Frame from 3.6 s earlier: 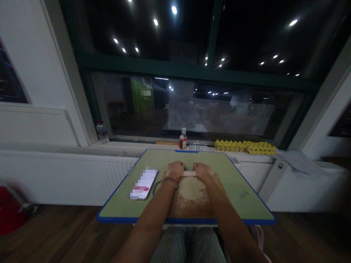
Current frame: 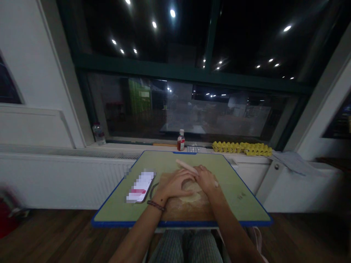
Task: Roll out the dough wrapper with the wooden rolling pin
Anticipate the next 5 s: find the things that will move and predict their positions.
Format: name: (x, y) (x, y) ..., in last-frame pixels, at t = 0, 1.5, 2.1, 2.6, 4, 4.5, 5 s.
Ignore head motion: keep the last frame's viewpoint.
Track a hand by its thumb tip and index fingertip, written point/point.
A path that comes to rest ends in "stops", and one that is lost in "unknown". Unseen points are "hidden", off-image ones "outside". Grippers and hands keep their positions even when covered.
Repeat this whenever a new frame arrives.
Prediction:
wooden rolling pin: (196, 172) (198, 172) (200, 172) (200, 170) (200, 168) (194, 172) (188, 179)
flat round dough wrapper: (191, 190) (191, 187) (189, 177) (189, 180) (187, 180) (186, 187) (186, 187)
left hand: (195, 194)/(196, 182) (193, 193)/(195, 188) (191, 182)/(195, 181) (185, 171)/(186, 172) (181, 173)/(183, 169) (176, 169)/(176, 169) (178, 170)/(178, 169)
right hand: (195, 173)/(194, 169) (195, 170)/(196, 169) (197, 170)/(197, 167) (201, 170)/(199, 166) (198, 167)/(198, 165) (192, 172)/(192, 169) (190, 174)/(189, 175)

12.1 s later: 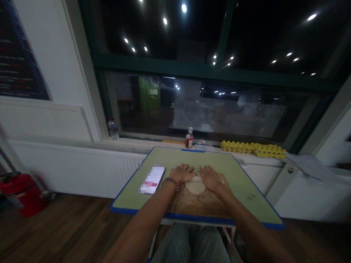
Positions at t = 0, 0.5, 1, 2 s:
left hand: (195, 173)/(194, 170) (198, 176)/(194, 168) (194, 168)/(188, 160) (192, 166)/(187, 166)

